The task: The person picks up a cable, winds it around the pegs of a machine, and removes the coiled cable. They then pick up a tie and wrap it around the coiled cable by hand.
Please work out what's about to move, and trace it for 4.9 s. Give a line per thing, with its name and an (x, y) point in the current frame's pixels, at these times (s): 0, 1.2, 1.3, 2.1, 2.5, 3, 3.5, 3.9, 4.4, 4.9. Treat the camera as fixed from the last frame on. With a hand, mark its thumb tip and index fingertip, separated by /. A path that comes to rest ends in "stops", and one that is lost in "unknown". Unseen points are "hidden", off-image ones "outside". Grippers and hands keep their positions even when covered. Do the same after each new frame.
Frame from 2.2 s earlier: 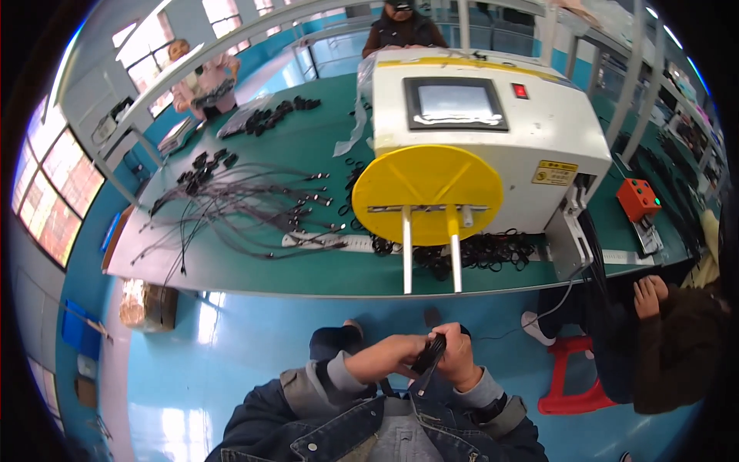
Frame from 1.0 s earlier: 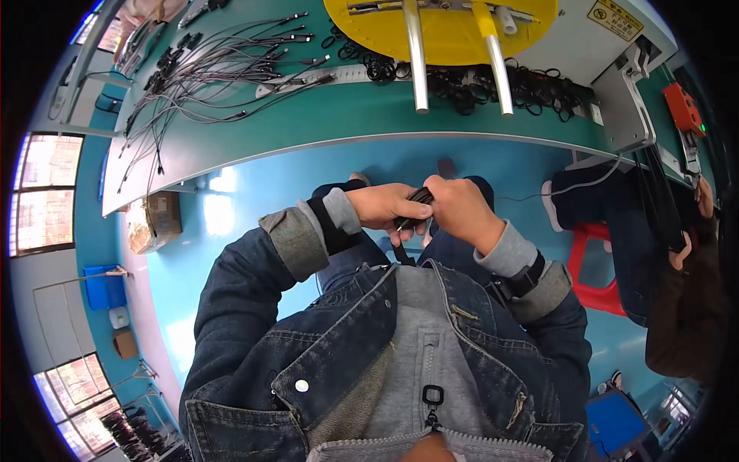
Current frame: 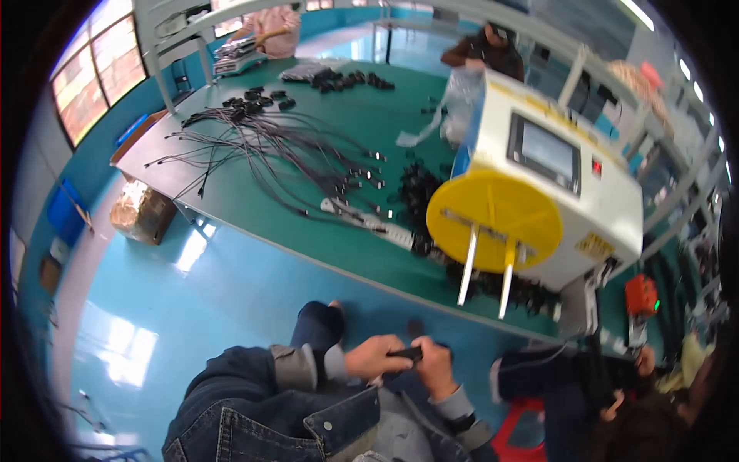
black cable: (405, 355) (353, 351) (354, 352) (396, 358) (386, 333) (374, 336) (401, 317) (404, 331) stops
black elastic tie: hidden hidden hidden hidden hidden hidden (418, 331) (421, 341) (424, 349) (438, 330)
left hand: (400, 373)/(396, 367) (355, 361)/(355, 337) (355, 361)/(355, 336) (402, 382)/(405, 376) (404, 351)/(400, 346) (392, 348)/(390, 344) (415, 333)/(415, 326) (414, 352)/(412, 349) (419, 347)/(415, 340) (412, 350)/(411, 343)
right hand: (408, 356)/(412, 349) (365, 350)/(367, 344) (366, 350)/(368, 344) (404, 357)/(408, 355) (437, 301)/(448, 301) (436, 303)/(439, 305) (425, 331)/(417, 337) (426, 356)/(417, 354) (435, 347)/(427, 343) (432, 343)/(427, 328)

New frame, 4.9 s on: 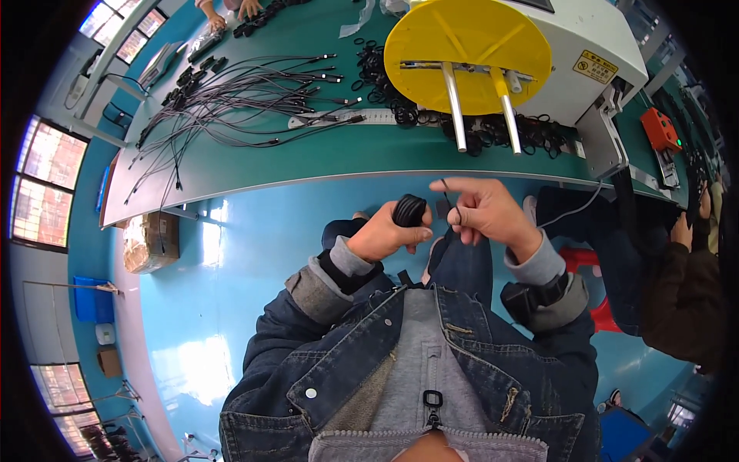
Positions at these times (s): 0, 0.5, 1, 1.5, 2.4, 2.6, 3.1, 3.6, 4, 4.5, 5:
black cable: (409, 211) (423, 224) (403, 257) (206, 75) hidden hidden hidden hidden hidden hidden hidden
black cable: hidden hidden hidden hidden (255, 183) (300, 160) (389, 72) (371, 81) (356, 90) (496, 102) (549, 114)
left hand: (430, 236)/(426, 227) (446, 259)/(447, 217) (424, 262)/(420, 248) (216, 107)/(228, 112) (351, 212)/(350, 198) (448, 227)/(451, 210) (483, 78)/(480, 76) (463, 77)/(465, 66) (447, 93)/(450, 68) (450, 138)/(455, 104) (525, 129)/(539, 83)
right hand: (448, 220)/(437, 203) (446, 226)/(443, 211) (378, 268)/(403, 241) (433, 270)/(441, 263) (459, 240)/(468, 214) (544, 229)/(555, 204) (546, 96)/(555, 91) (547, 185)/(550, 183) (517, 249)/(516, 249) (512, 230)/(511, 230) (541, 162)/(549, 159)

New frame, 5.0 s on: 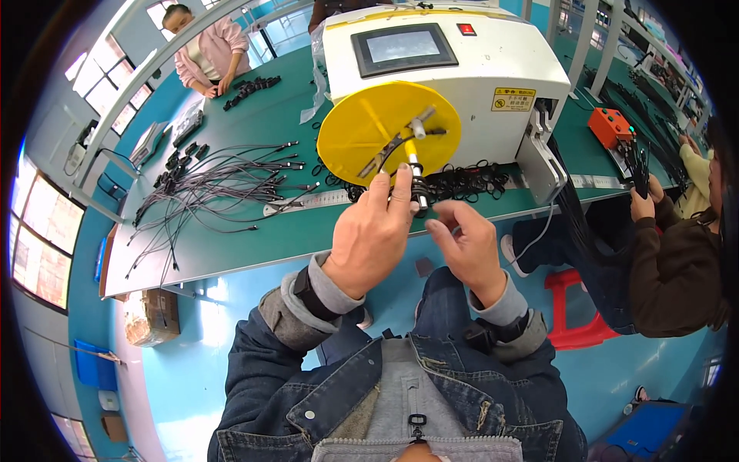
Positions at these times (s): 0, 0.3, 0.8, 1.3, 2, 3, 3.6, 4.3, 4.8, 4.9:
black cable: (418, 189) (414, 189) (409, 191) (415, 256) (376, 304) (384, 287) (387, 296) (395, 257) (397, 210) (399, 204)
left hand: (403, 206)/(404, 170) (402, 211)/(381, 174) (404, 209)/(385, 162) (399, 272)/(387, 251) (377, 303)/(371, 297) (391, 305)/(388, 312) (398, 311)/(393, 314) (412, 271)/(411, 267) (417, 215)/(418, 217) (418, 213)/(418, 212)
right hand: (431, 222)/(440, 217) (414, 213)/(438, 199) (403, 215)/(429, 159) (399, 259)/(419, 239) (377, 294)/(377, 285) (380, 290)/(382, 283) (391, 291)/(396, 288) (430, 198)/(433, 199) (428, 195)/(431, 193) (433, 186)/(434, 190)

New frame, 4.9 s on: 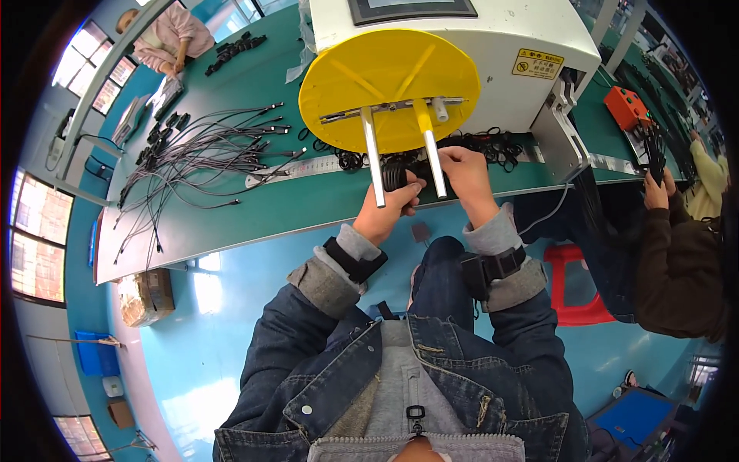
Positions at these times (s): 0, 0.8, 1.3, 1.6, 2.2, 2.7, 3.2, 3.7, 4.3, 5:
black cable: (394, 176) (356, 220) (359, 249) (353, 278) (339, 304) (147, 191) hidden hidden hidden hidden
black elastic tie: hidden (393, 231) (381, 239) (349, 278) hidden hidden hidden hidden hidden hidden
black cable: (179, 185) (179, 185) (179, 185) (179, 185) (179, 185) (179, 185) (207, 238) (256, 242) (296, 170) (291, 162)
left hand: (417, 187)/(417, 186) (381, 225)/(378, 219) (377, 265)/(376, 254) (368, 286)/(356, 253) (344, 312)/(338, 287) (163, 207)/(165, 202) (209, 249)/(206, 244) (372, 235)/(376, 224) (382, 122)/(380, 116) (336, 154)/(332, 134)
right hand: (435, 155)/(435, 158) (405, 230)/(400, 232) (385, 258)/(373, 233) (353, 305)/(335, 268) (342, 312)/(340, 301) (361, 291)/(364, 295) (361, 283)/(360, 275) (465, 217)/(462, 194) (442, 117)/(451, 111) (462, 235)/(465, 235)

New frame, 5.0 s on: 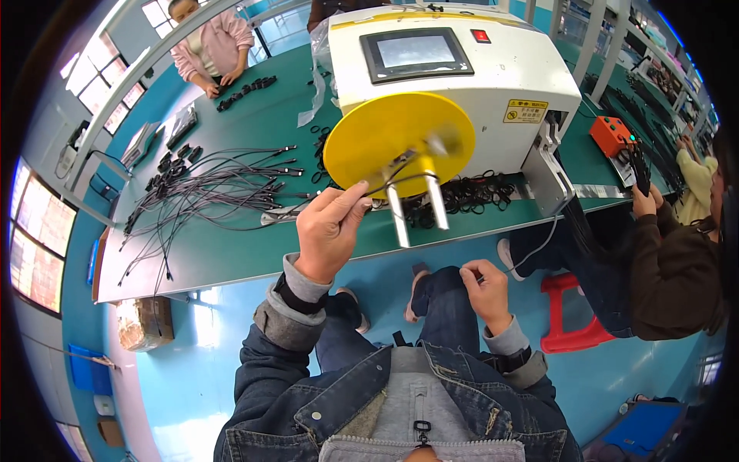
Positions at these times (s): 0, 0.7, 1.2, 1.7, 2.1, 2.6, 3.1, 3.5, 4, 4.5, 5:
black cable: (309, 206) (414, 201) (429, 202) (423, 203) (426, 215) (429, 297) (421, 297) (426, 295) (415, 297) (421, 307) (404, 312)
left hand: (366, 203)/(364, 187) (390, 241)/(388, 216) (429, 229)/(421, 196) (420, 225)/(398, 174) (420, 239)/(407, 223) (422, 328)/(405, 311) (421, 295)/(420, 293) (456, 307)/(447, 298) (436, 301)/(423, 303) (440, 314)/(434, 313) (411, 338)/(405, 325)
right hand: (466, 271)/(468, 270) (454, 284)/(456, 284) (442, 239)/(459, 218) (423, 235)/(446, 166) (414, 235)/(437, 207) (410, 306)/(427, 287) (423, 290)/(432, 274) (433, 291)/(440, 280) (428, 294)/(433, 284) (420, 301)/(425, 291) (404, 318)/(401, 298)

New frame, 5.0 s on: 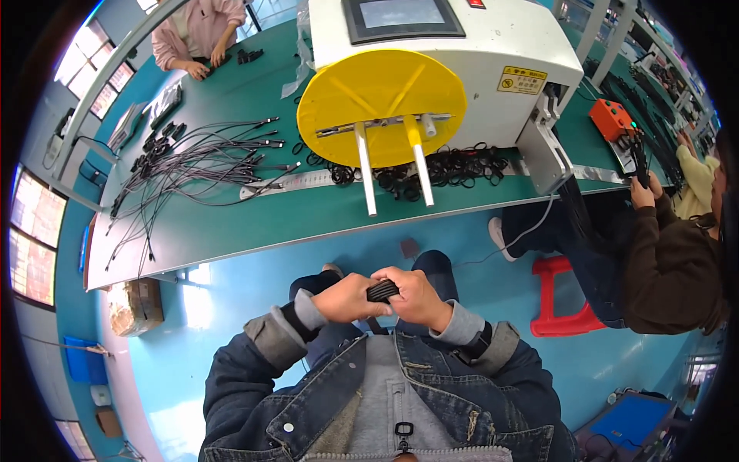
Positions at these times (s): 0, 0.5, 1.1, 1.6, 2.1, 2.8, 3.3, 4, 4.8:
black cable: (382, 290) (363, 284) (346, 320) (341, 284) (311, 229) (300, 256) (350, 274) (352, 286) (257, 292)
black elastic tie: hidden hidden hidden hidden hidden (337, 293) (342, 273) hidden hidden
left hand: (387, 319)/(382, 305) (379, 304)/(378, 299) (361, 344)/(363, 331) (361, 296)/(358, 293) (333, 238)/(333, 236) (329, 263)/(326, 256) (362, 295)/(362, 279) (363, 294)/(351, 254) (262, 282)/(271, 291)
right hand: (380, 297)/(376, 275) (376, 283)/(366, 258) (348, 321)/(338, 299) (376, 208)/(385, 202) (367, 192)/(373, 188) (344, 303)/(338, 305) (355, 289)/(341, 256) (356, 285)/(353, 276) (369, 296)/(373, 297)

